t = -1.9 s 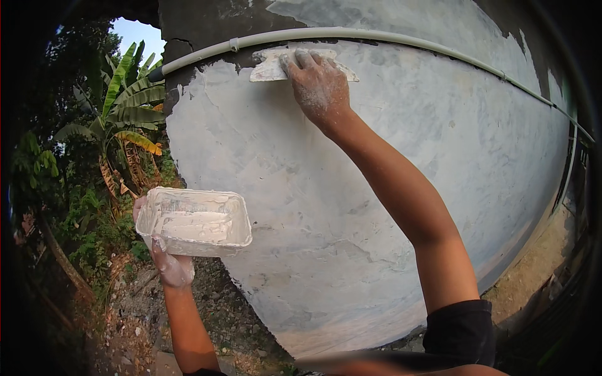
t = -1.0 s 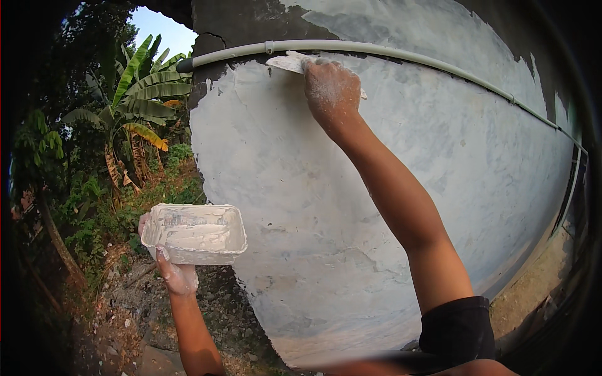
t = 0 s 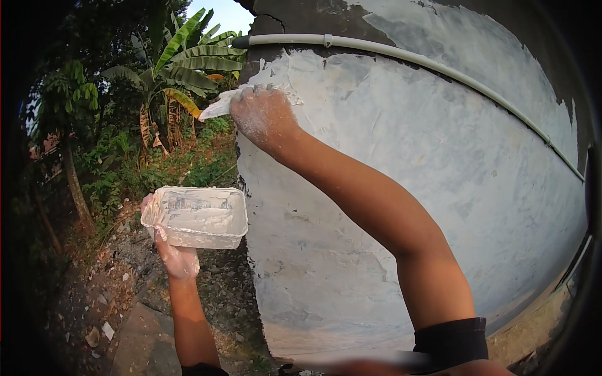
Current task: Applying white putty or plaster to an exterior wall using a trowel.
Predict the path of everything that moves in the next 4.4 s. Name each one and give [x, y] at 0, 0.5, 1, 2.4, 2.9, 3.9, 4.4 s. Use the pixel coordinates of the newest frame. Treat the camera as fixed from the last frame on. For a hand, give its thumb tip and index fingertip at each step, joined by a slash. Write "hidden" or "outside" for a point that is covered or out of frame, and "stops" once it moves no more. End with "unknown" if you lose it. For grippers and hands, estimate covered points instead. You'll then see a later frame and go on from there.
clear plastic putty tub: [196, 217] [170, 232] [158, 251] [218, 278] [216, 281] [223, 275] [223, 276]
putty-covered flat trowel: [248, 101] [242, 112] [252, 97] [276, 272] [284, 262] [288, 270] [278, 283]
left hand: [151, 226]/[153, 197] [134, 242]/[129, 219] [119, 266]/[112, 236] [181, 275]/[192, 260] [182, 277]/[190, 261] [191, 271]/[202, 253] [187, 270]/[200, 251]
right hand: [248, 119]/[250, 113] [233, 124]/[233, 124] [240, 109]/[240, 104] [283, 282]/[279, 272] [289, 264]/[290, 252] [285, 281]/[287, 271] [280, 289]/[276, 282]

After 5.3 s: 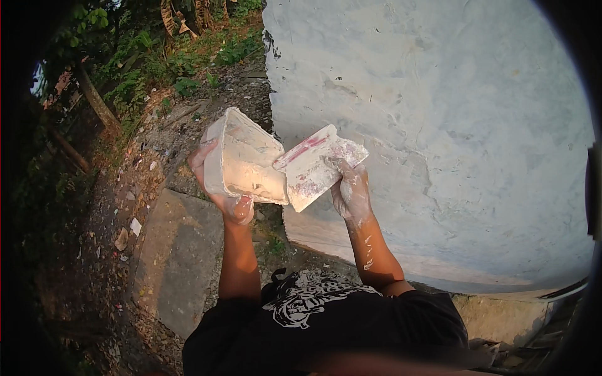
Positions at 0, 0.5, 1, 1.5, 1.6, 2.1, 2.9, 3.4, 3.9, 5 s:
clear plastic putty tub: [244, 160] [257, 158] [276, 156] [279, 153] [278, 153] [287, 152] [216, 108] [189, 139] [166, 156] [148, 162]
putty-covered flat trowel: [317, 165] [314, 165] [321, 162] [326, 163] [325, 162] [330, 136] outside outside outside outside
left hand: [245, 194]/[207, 140] [274, 196]/[233, 137] [299, 194]/[265, 139] [286, 187]/[261, 134] [287, 185]/[262, 131] [292, 171]/[273, 120] [221, 141]/[174, 70] [188, 164]/[153, 111] [163, 182]/[130, 135] [137, 185]/[109, 149]
right hand: [338, 157]/[332, 145] [332, 159]/[330, 149] [335, 160]/[334, 152] [338, 162]/[337, 153] [338, 161]/[337, 153] [344, 142]/[344, 127] outside outside outside outside

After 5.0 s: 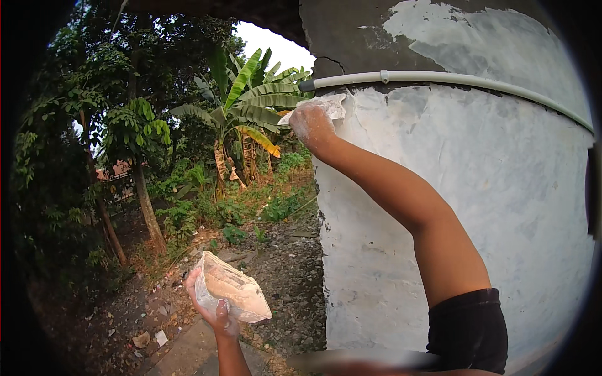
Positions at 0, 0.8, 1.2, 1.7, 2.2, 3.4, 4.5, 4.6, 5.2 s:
clear plastic putty tub: [230, 289] [227, 283] [234, 284] [232, 285] [246, 272] [281, 253] [241, 268] [240, 268] [310, 270]
putty-covered flat trowel: [314, 111] [302, 168] [320, 132] [330, 113] [350, 104] [326, 171] [315, 192] [313, 178] [386, 242]
left hand: [223, 300]/[196, 268] [207, 292]/[190, 261] [213, 291]/[196, 261] [214, 291]/[194, 260] [224, 277]/[211, 243] [250, 262]/[247, 231] [212, 271]/[218, 248] [203, 276]/[211, 249] [275, 274]/[286, 252]
right hand: [299, 130]/[301, 130] [296, 181]/[299, 180] [306, 153]/[306, 152] [316, 134]/[309, 127] [341, 122]/[340, 119] [318, 179]/[321, 180] [309, 197]/[309, 195] [307, 187]/[308, 187] [398, 234]/[394, 227]

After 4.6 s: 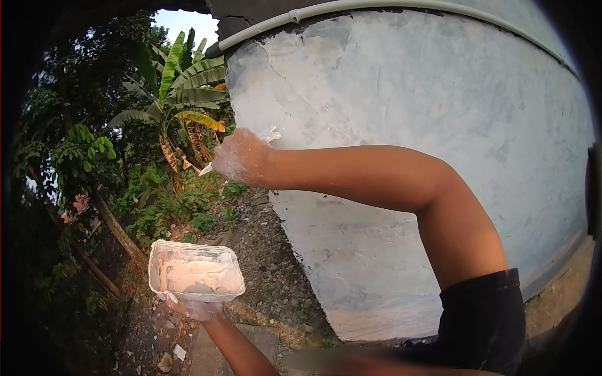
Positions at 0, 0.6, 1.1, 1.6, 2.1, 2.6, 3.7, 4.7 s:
clear plastic putty tub: [196, 272] [266, 253] [291, 254] [291, 262] [292, 264] [317, 269] [293, 148] [255, 155]
putty-covered flat trowel: [241, 150] [340, 203] [356, 228] [350, 256] [363, 251] [360, 250] outside outside
left hand: [162, 294]/[164, 260] [229, 268]/[238, 238] [258, 265]/[267, 233] [254, 262]/[266, 238] [281, 288]/[257, 252] [323, 291]/[293, 255] [290, 161]/[248, 125] [261, 169]/[212, 135]
right hand: [236, 162]/[238, 161] [352, 191]/[346, 183] [362, 231]/[360, 226] [350, 260]/[347, 256] [371, 241]/[367, 231] [364, 245]/[369, 240] outside outside

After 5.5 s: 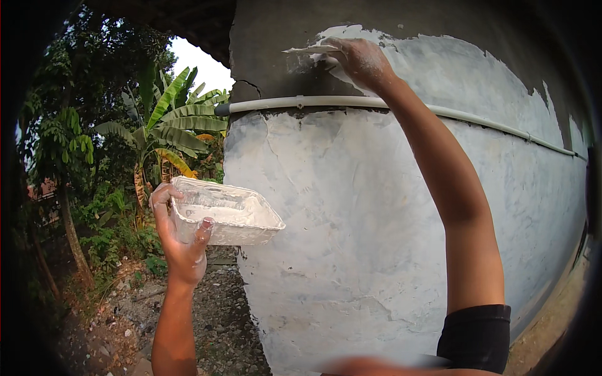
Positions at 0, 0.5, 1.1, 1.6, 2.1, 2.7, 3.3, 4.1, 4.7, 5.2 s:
clear plastic putty tub: [224, 212] [274, 194] [264, 196] [273, 200] [291, 202] [283, 188] [281, 172] [283, 191] [303, 193] [289, 190]
putty-covered flat trowel: [313, 50] [384, 49] [384, 63] [349, 74] [348, 44] [352, 47] [346, 43] [371, 71] [366, 79] [382, 64]
left hand: [214, 221]/[183, 192] [276, 220]/[233, 182] [270, 219]/[227, 182] [287, 232]/[244, 187] [300, 231]/[257, 191] [293, 207]/[250, 172] [286, 192]/[239, 151] [284, 213]/[238, 170] [306, 217]/[260, 173] [297, 221]/[243, 173]
right hand: [341, 58]/[325, 50] [380, 39]/[380, 32] [399, 68]/[405, 68] [362, 65]/[362, 59] [358, 40]/[364, 33] [350, 51]/[369, 41] [351, 47]/[364, 42] [393, 63]/[397, 59] [379, 83]/[392, 75] [383, 70]/[395, 57]

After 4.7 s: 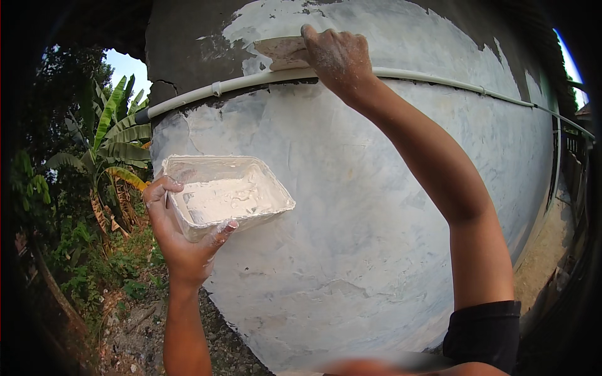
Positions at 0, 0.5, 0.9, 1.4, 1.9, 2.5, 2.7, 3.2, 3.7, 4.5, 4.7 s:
clear plastic putty tub: [226, 196] [205, 198] [198, 217] [192, 222] [203, 225] [196, 248] [191, 246] [222, 283] [213, 340] [217, 346] [218, 347]
putty-covered flat trowel: [287, 52] [304, 32] [356, 60] [350, 65] [326, 62] [318, 67] [362, 81] [284, 191] [284, 305] [259, 336] [257, 336]
left hand: [235, 222]/[176, 184] [223, 231]/[155, 191] [208, 250]/[148, 212] [202, 250]/[145, 218] [213, 260]/[151, 224] [201, 285]/[147, 251] [187, 290]/[141, 256] [242, 312]/[188, 298] [183, 350]/[185, 328] [198, 349]/[188, 322] [214, 354]/[194, 322]
right hand: [303, 53]/[317, 41] [306, 38]/[320, 23] [359, 58]/[359, 47] [361, 62]/[351, 51] [340, 59]/[330, 51] [343, 68]/[323, 49] [373, 81]/[360, 62] [289, 183]/[281, 170] [291, 304]/[278, 294] [274, 336]/[254, 310] [274, 335]/[260, 323]

